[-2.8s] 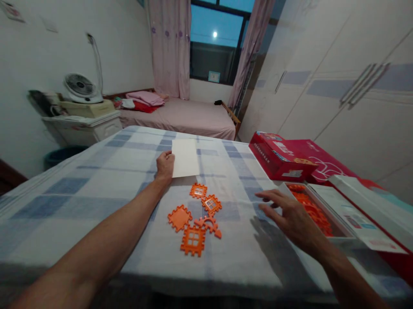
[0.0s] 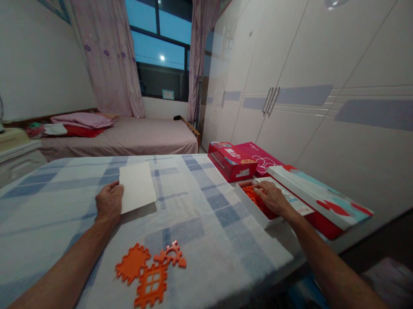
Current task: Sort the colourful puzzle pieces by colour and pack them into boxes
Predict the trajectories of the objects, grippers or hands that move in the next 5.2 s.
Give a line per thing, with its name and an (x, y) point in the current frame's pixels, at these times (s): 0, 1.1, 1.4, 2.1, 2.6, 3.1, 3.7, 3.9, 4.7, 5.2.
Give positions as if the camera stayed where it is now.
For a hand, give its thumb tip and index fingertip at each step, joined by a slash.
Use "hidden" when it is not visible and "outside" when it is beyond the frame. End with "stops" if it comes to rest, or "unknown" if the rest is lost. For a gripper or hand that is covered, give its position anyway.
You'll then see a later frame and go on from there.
orange square window piece: (152, 284) (156, 275) (174, 251) (254, 189) (251, 191) hidden hidden hidden hidden hidden
orange triangular arch piece: (172, 255) (172, 255) (172, 255) (172, 255) (172, 255) (172, 255) (172, 255) (172, 255) (172, 255) (157, 241)
right hand: (256, 188)/(252, 188) (145, 305)/(154, 256) (173, 265)/(171, 246) (252, 190)/(258, 181) (271, 207)/(270, 203) (251, 191)/(245, 190) (260, 189)/(256, 187) (265, 193)/(260, 193) (195, 238)/(191, 225) (157, 249)/(153, 239)

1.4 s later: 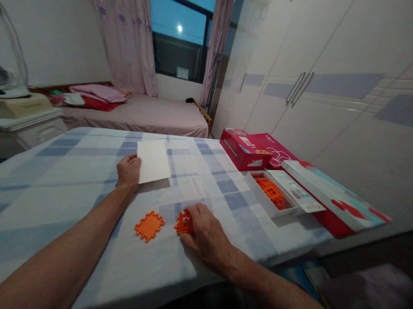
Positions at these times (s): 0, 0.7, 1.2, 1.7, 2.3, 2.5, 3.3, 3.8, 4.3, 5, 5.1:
orange square window piece: (185, 222) (268, 179) (263, 181) hidden hidden hidden hidden hidden hidden hidden hidden
orange triangular arch piece: (191, 222) (191, 222) (191, 222) (191, 222) (191, 222) (191, 222) (191, 222) (174, 211) (156, 219) hidden hidden
right hand: (185, 234)/(184, 217) (265, 180)/(273, 172) (282, 199)/(281, 196) (263, 182)/(257, 179) (274, 181)/(268, 179) (278, 185)/(271, 184) (207, 214)/(203, 202) (173, 217)/(169, 209) (150, 234)/(155, 220) (280, 179)/(278, 175) (281, 188)/(278, 184)

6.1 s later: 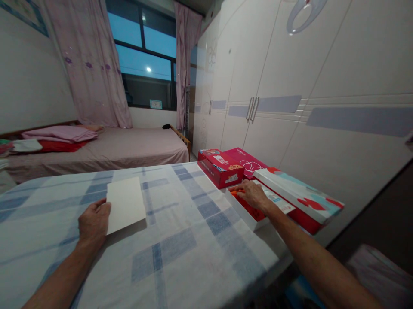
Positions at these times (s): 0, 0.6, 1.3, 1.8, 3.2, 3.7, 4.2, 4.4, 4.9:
white cardboard lid: (126, 203) (125, 204) (159, 200) (184, 198) (194, 207) stops
open white box: (247, 208) (247, 208) (252, 207) (248, 211) (251, 218) stops
right hand: (238, 192)/(232, 189) (245, 187)/(240, 187) (254, 219)/(271, 203) (246, 224)/(254, 205) (271, 207)/(266, 200) (235, 205)/(233, 198) (241, 199)/(241, 198) (234, 199)/(233, 202) (241, 201)/(240, 204)

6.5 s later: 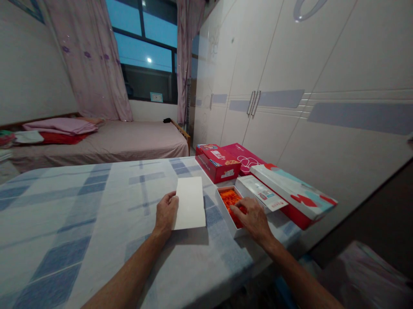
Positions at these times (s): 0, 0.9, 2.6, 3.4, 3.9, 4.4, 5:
white cardboard lid: (190, 203) (239, 201) (249, 195) (239, 196) stops
left hand: (179, 199)/(179, 193) (229, 206)/(227, 193) (217, 200)/(211, 193) (110, 210)/(110, 201) outside/(12, 232) outside (162, 210)/(164, 200)
right hand: (231, 205)/(234, 210) (240, 226)/(249, 202) (227, 208)/(228, 193) (184, 199)/(183, 193) stops

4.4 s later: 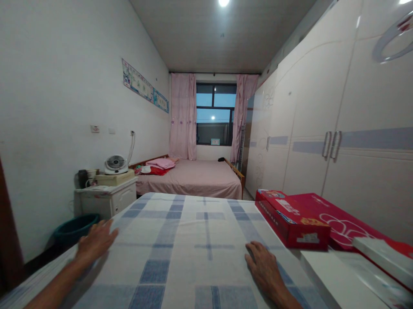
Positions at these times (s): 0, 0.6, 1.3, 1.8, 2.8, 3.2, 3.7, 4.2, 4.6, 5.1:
white cardboard lid: (342, 282) (342, 282) (342, 282) (342, 282) (339, 292) (333, 289) (301, 281) (207, 246) (210, 229) (225, 243)
open white box: (316, 283) (316, 283) (316, 283) (325, 297) outside outside (325, 288) (210, 266) (162, 254) (109, 250)
pile of orange puzzle pieces: hidden hidden hidden hidden hidden hidden (328, 281) (233, 260) (170, 246) (122, 249)
left hand: (117, 228)/(117, 224) (225, 259)/(226, 247) (223, 256)/(224, 247) (223, 256)/(224, 247) (223, 256)/(223, 246) (223, 256)/(224, 247) (229, 259)/(232, 248) (203, 240)/(221, 237) (152, 237)/(172, 236) (122, 225)/(130, 238)
right hand: (249, 254)/(246, 247) (249, 254)/(245, 246) (247, 255)/(245, 247) (332, 284)/(341, 259) outside/(370, 304) outside/(363, 303) outside/(328, 289) (227, 266)/(228, 245) (219, 242)/(215, 238) (233, 250)/(231, 261)

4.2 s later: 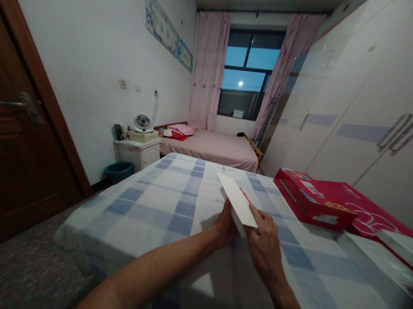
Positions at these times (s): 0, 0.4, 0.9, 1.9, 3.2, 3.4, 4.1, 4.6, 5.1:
white cardboard lid: (237, 200) (243, 188) (250, 202) (246, 191) (211, 163) (200, 161) stops
open white box: (236, 215) (195, 198) (153, 186) (194, 186) (209, 173) (196, 168) stops
white box with printed top: (381, 270) (381, 270) (381, 270) (381, 270) (381, 270) (381, 270) (381, 270) (390, 269) (382, 267)
pile of orange puzzle pieces: (249, 216) (197, 195) (160, 189) (164, 194) stops
left hand: (229, 196)/(244, 197) (185, 185)/(200, 188) (160, 171)/(166, 182) (188, 173)/(199, 180) (205, 189)/(209, 192) (203, 187)/(207, 189) (210, 187)/(212, 189) (212, 188)/(214, 191) (214, 188)/(217, 192)
right hand: (249, 219)/(250, 205) (245, 200)/(238, 198) (253, 209)/(247, 217) (246, 209)/(243, 199) (212, 170)/(211, 171) (203, 164)/(202, 166) (368, 260)/(390, 252) (385, 282)/outside (388, 284)/outside

